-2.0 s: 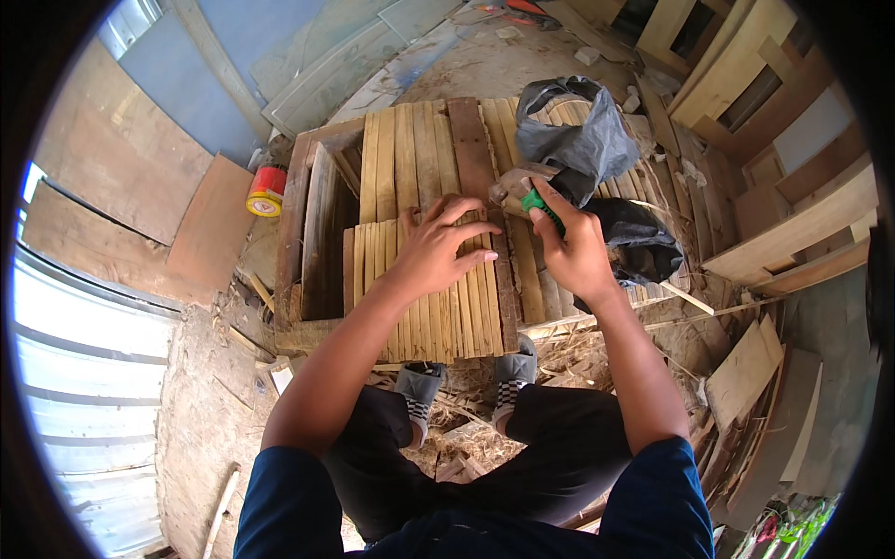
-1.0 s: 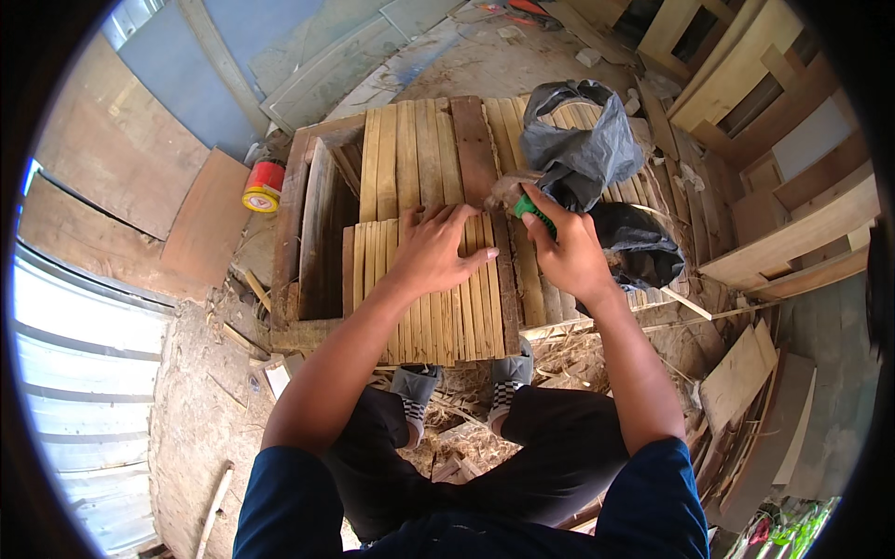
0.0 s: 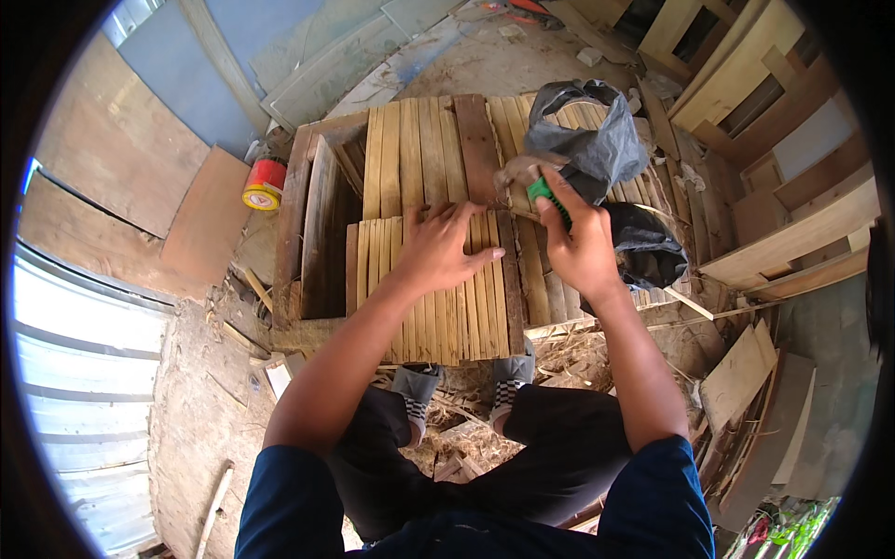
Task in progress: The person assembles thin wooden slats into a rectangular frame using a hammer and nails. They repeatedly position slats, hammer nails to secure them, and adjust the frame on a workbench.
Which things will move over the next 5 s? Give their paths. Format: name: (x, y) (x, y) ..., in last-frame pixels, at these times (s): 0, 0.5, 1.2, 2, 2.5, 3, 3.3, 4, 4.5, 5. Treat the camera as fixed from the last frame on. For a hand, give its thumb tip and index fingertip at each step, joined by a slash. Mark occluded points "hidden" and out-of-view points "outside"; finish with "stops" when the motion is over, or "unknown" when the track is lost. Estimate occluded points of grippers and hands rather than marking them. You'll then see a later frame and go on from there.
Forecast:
claw hammer with green handle: (540, 190) (545, 188) (531, 207) (544, 191) (526, 208) (543, 227) (543, 243) stops
left hand: (499, 257)/(473, 206) (498, 256)/(469, 195) (498, 255)/(470, 194) (498, 257)/(469, 195) (503, 267)/(471, 194) (497, 239)/(488, 205) (490, 237)/(481, 215) (594, 292)/(603, 274) (590, 299)/(589, 276) (588, 301)/(588, 275)
right hand: (540, 207)/(541, 175) (540, 211)/(540, 181) (537, 223)/(539, 195) (538, 216)/(540, 186) (532, 221)/(538, 191) (542, 240)/(549, 201) (546, 252)/(547, 224) (632, 252)/(624, 234) (616, 256)/(611, 248) (616, 264)/(613, 255)

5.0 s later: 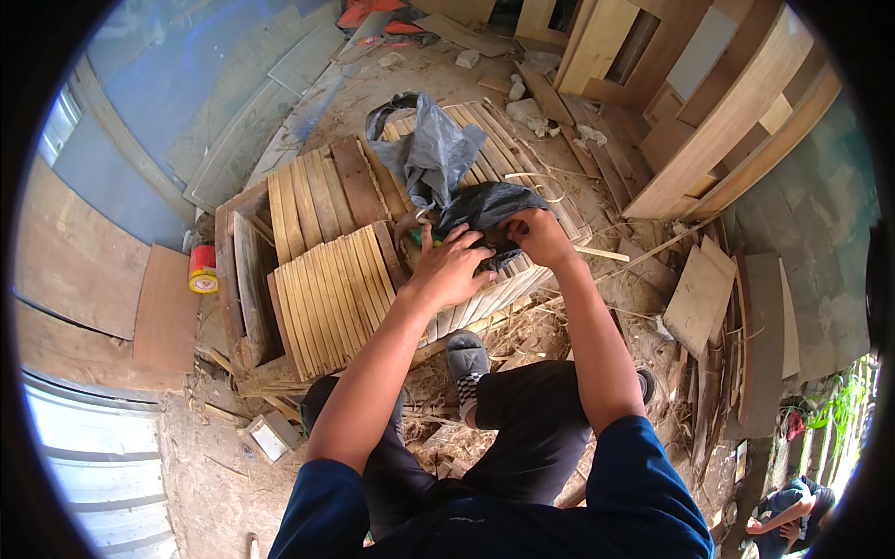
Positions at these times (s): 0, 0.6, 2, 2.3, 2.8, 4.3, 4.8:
panel of thin wooden slats: (334, 300) (334, 300) (338, 298) (309, 267) stops
left hand: (491, 277)/(486, 255) (489, 278)/(488, 253) (391, 341)/(406, 289) (381, 307)/(384, 269) (360, 284)/(368, 267) (368, 275)/(369, 269) (379, 281)/(374, 269)
right hand: (510, 235)/(505, 228) (507, 224)/(508, 226) (450, 246)/(449, 234) (431, 253)/(431, 242) (387, 265)/(386, 259) (389, 272)/(380, 270) (391, 272)/(378, 269)

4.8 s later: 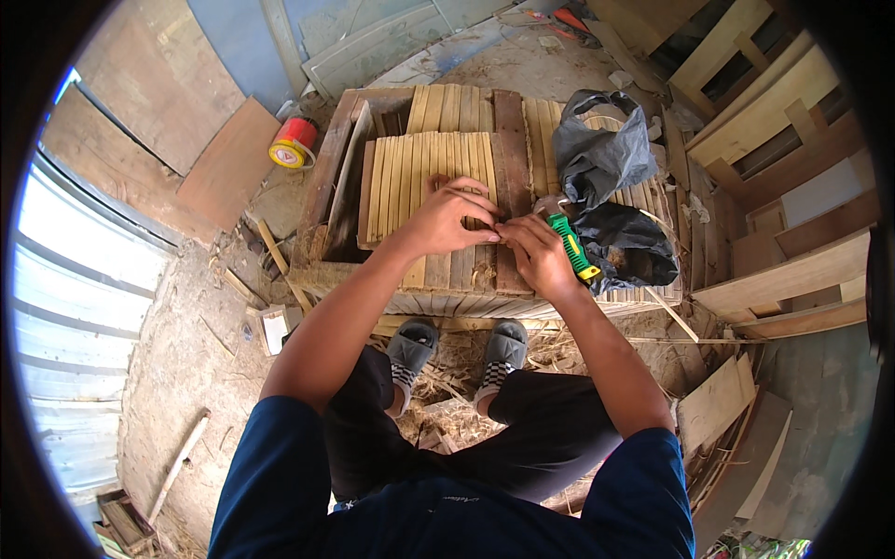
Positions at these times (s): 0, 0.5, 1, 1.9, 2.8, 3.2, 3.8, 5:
claw hammer with green handle: (564, 233) (564, 233) (557, 225) (535, 236) (536, 237) (534, 236) (537, 241) (530, 243)
right hand: (510, 238)/(502, 230) (511, 237)/(506, 228) (556, 237)/(567, 208) (545, 245)/(542, 222) (545, 250)/(538, 224) (544, 250)/(539, 227) (546, 254)/(545, 239) (539, 255)/(538, 244)

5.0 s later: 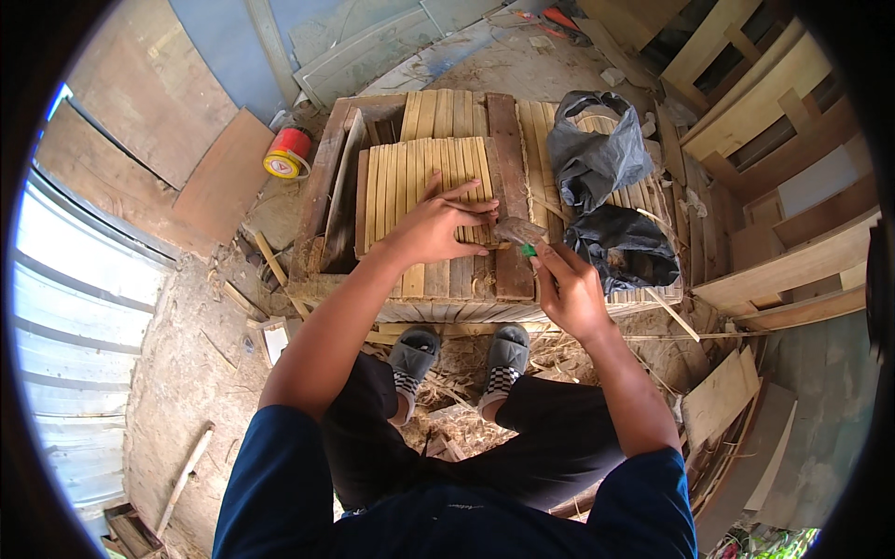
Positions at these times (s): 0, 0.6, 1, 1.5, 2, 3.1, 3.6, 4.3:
claw hammer with green handle: (529, 249) (535, 240) (551, 228) (566, 222) (550, 247) (572, 259) stops
left hand: (483, 257)/(488, 227) (483, 256)/(488, 226) (483, 241)/(489, 220) (481, 226)/(481, 220) (476, 222)/(476, 219) (472, 221)/(476, 221) (473, 217)/(481, 218) (471, 223)/(470, 220)
right hand: (539, 260)/(537, 248) (543, 256)/(540, 238) (556, 241)/(556, 221) (568, 233)/(567, 212) (537, 257)/(536, 229) (621, 264)/(618, 253) (624, 266)/(627, 260) (602, 258)/(609, 255)

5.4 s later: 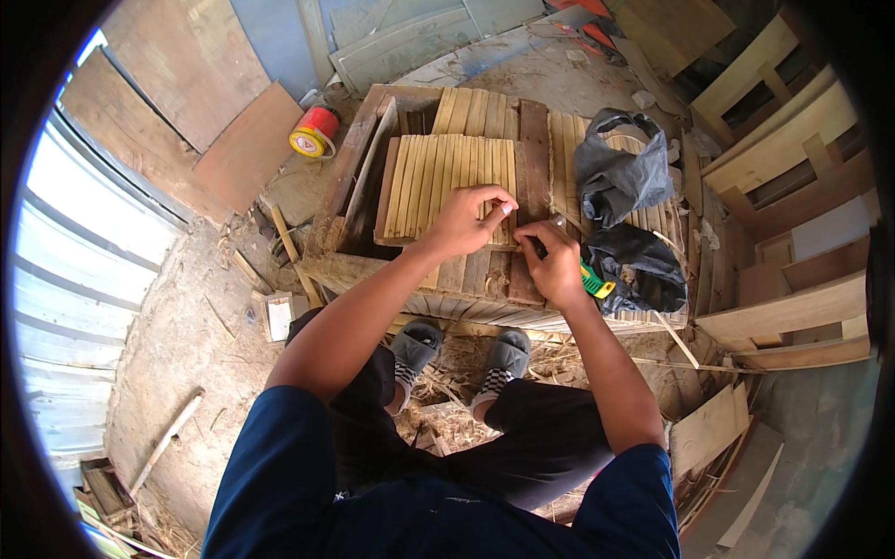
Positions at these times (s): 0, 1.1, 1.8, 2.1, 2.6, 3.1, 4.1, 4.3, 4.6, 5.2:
claw hammer with green handle: (586, 275) (586, 275) (569, 243) (560, 244) (549, 247) (560, 245) stops
left hand: (510, 208)/(512, 207) (510, 246)/(506, 238) (514, 248)/(507, 240) (513, 250)/(506, 241) (512, 251)/(505, 240) (512, 251)/(508, 238) (507, 257)/(513, 227) stops
right hand: (523, 238)/(522, 230) (537, 246)/(531, 231) (570, 248)/(570, 229) (564, 250)/(564, 235) (554, 257)/(554, 238) stops

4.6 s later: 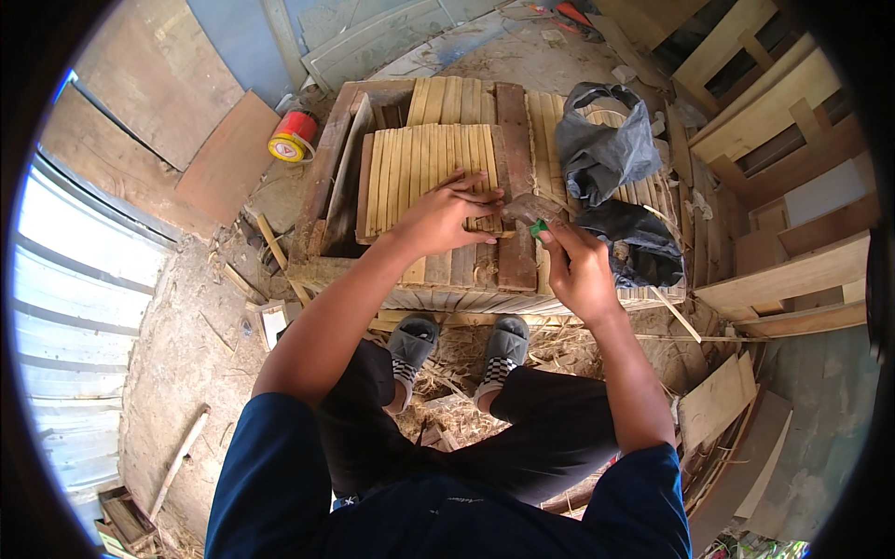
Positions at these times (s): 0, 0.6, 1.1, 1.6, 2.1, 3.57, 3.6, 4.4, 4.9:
claw hammer with green handle: (538, 228) (542, 230) (543, 230) (537, 226) (571, 209) stops
right hand: (548, 236)/(549, 223) (546, 242)/(544, 223) (548, 243)/(545, 222) (545, 234)/(546, 225) (575, 216)/(577, 205) (585, 222)/(587, 208) (585, 221)/(587, 207) (584, 217)/(585, 206) (579, 217)/(580, 206)

